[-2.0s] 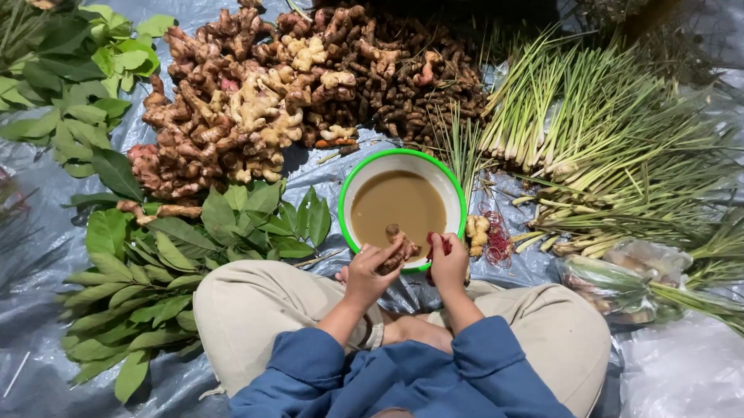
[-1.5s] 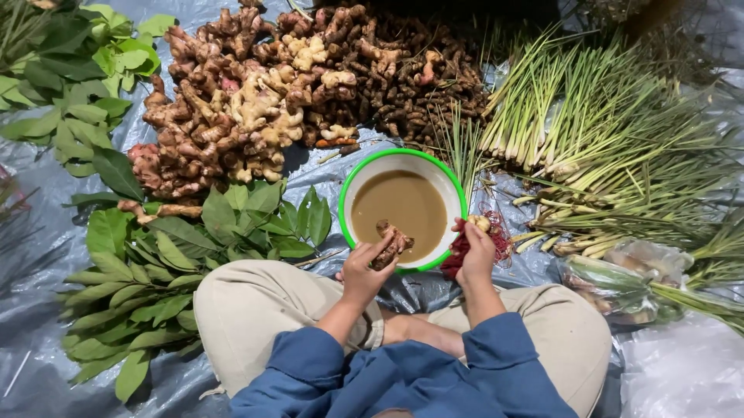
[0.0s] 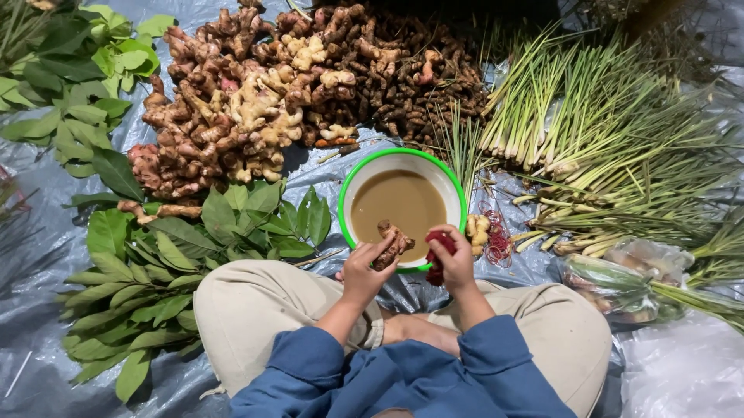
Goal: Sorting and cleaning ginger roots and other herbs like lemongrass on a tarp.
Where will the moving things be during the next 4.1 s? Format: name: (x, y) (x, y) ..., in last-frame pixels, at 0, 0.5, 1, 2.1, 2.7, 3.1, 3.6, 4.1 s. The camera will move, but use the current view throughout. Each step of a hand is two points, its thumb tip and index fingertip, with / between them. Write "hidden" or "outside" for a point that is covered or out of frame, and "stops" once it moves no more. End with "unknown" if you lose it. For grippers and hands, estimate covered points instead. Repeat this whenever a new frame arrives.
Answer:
knobby ginger root piece: (393, 246) (398, 247) (402, 253) (389, 236) (390, 239) (400, 249) (403, 255) (400, 261)
dark red cloth: (439, 252) (432, 253) (435, 264) (422, 277) (429, 269) (448, 254) (424, 254) (410, 250)
left hand: (400, 260)/(394, 236) (405, 265)/(401, 244) (406, 272)/(402, 246) (397, 261)/(400, 243) (393, 257)/(390, 235) (402, 267)/(399, 242) (403, 277)/(404, 255) (403, 280)/(402, 257)
right hand: (430, 239)/(431, 230) (421, 242)/(422, 244) (426, 244)/(421, 242) (422, 265)/(423, 263) (415, 278)/(417, 272) (437, 243)/(437, 236) (406, 260)/(415, 219) (413, 247)/(409, 241)

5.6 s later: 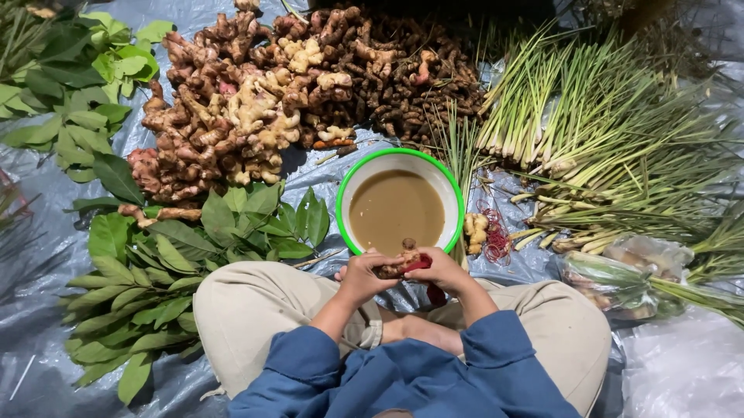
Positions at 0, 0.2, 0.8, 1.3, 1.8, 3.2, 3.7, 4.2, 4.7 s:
dark red cloth: (423, 266) (421, 267) (422, 268) (418, 263) (424, 258) (427, 292) (432, 280) (432, 285) (432, 289)
left hand: (401, 281)/(402, 261) (398, 283)/(402, 263) (400, 284)/(403, 264) (396, 279)/(398, 250) (399, 277)/(392, 243) (403, 274)/(399, 250) (400, 272)/(394, 248) (407, 279)/(410, 262) (402, 276)/(399, 254)
right hand: (408, 277)/(407, 261) (408, 281)/(409, 267) (410, 280)/(409, 267) (397, 269)/(406, 263) (404, 259)/(412, 253) (405, 252)/(413, 252) (405, 259)/(407, 257) (404, 250)/(409, 248) (405, 252)/(407, 256)

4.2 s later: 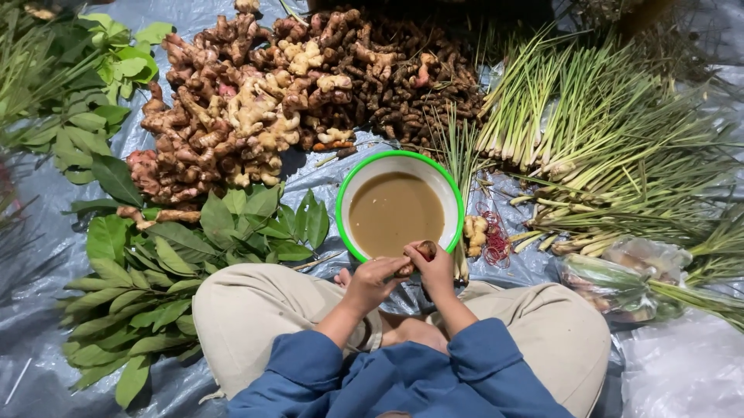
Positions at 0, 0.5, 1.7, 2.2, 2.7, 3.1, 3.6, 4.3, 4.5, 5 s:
knobby ginger root piece: (413, 260) (406, 258) (411, 263) (414, 266) (406, 267) (408, 257) (403, 254) (401, 269) stops
dark red cloth: (433, 283) (433, 288) (436, 277) (438, 278) (433, 281) (427, 276) (423, 276) (417, 263) (418, 259) (411, 265)
left hand: (408, 278)/(410, 260) (403, 275)/(400, 252) (403, 277)/(401, 255) (402, 277)/(401, 256) (388, 257)/(392, 242) (402, 261)/(396, 244) (398, 259)/(401, 252) (389, 256)/(397, 263) (392, 257)/(400, 267) (393, 256)/(402, 270)
right hand: (404, 249)/(410, 247) (406, 250)/(408, 255) (434, 235)/(417, 242) (434, 235)/(418, 245) (424, 252)/(411, 255) (434, 240)/(418, 248) (427, 241)/(413, 249) (391, 262)/(400, 232) (397, 255)/(405, 247) (412, 247)/(407, 256)

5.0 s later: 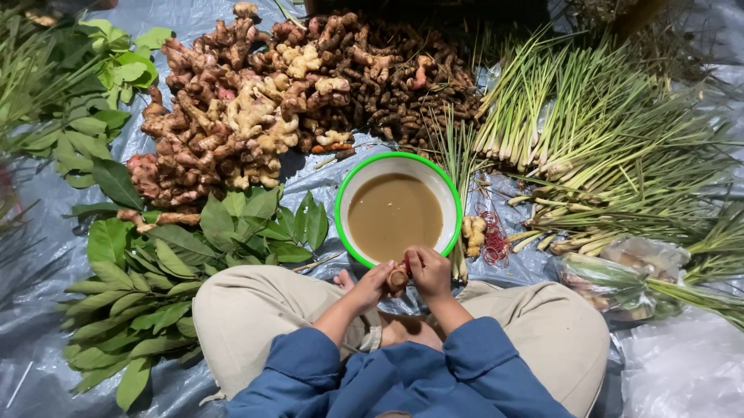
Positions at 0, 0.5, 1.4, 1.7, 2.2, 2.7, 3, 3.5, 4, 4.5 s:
dark red cloth: (409, 267) (416, 258) (417, 281) (414, 283) (414, 265) (416, 273) (421, 277) (419, 276) (419, 260) (416, 257)
left hand: (391, 258)/(400, 272) (388, 264)/(395, 268) (390, 262)/(397, 269) (384, 256)/(395, 264) (388, 259)/(396, 267) (393, 268)/(398, 277) (394, 270)/(399, 278) (398, 273)/(407, 277) (398, 265)/(393, 263) (408, 284)/(398, 268)
right hand: (409, 248)/(405, 258) (421, 244)/(403, 258) (418, 244)/(406, 257) (421, 241)/(405, 254) (404, 253)/(397, 248) (424, 245)/(403, 258) (424, 241)/(410, 262) (423, 238)/(417, 264) (401, 256)/(400, 249) (399, 253)/(401, 250)

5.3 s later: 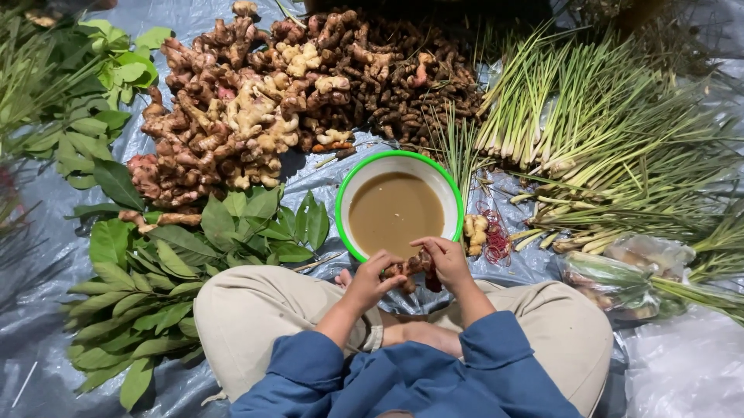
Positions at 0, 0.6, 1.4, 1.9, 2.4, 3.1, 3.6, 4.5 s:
dark red cloth: (430, 273) (415, 254) (416, 262) (420, 286) (420, 275) (421, 286) (416, 274) (418, 285)
left hand: (408, 280)/(404, 262) (405, 273)/(400, 261) (398, 270)/(390, 266) (405, 273)/(394, 270) (392, 262)/(390, 270) (408, 279)/(395, 270) (390, 259)/(388, 269) (403, 273)/(395, 268)
right hand: (430, 239)/(416, 241) (405, 251)/(402, 233) (400, 255)/(396, 250) (406, 247)/(400, 255) (406, 256)/(398, 251) (407, 246)/(401, 254) (404, 255)/(395, 251) (409, 246)/(401, 256)

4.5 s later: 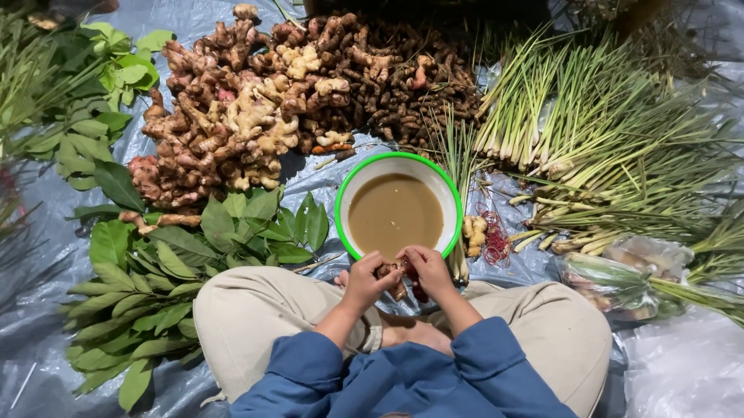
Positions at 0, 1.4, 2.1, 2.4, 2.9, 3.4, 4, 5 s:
knobby ginger root piece: (394, 274) (395, 259) (391, 257) (393, 262) (393, 260) (393, 257) (398, 261) (391, 263)
dark red cloth: (417, 286) (423, 276) (414, 270) (412, 272) (414, 267) (415, 272) (416, 280) (424, 271)
left hand: (403, 274)/(394, 269) (389, 260)/(388, 255) (402, 268)/(395, 254) (394, 261)/(395, 256) (388, 255)/(393, 264) (396, 256)/(397, 259) (404, 266)/(405, 264) (401, 270)/(398, 265)
right hand: (409, 247)/(401, 257) (436, 236)/(417, 243) (411, 251)/(402, 259) (405, 259)/(398, 257) (398, 273)/(396, 248) (400, 264)/(398, 255) (411, 249)/(407, 255) (413, 258)/(406, 254)

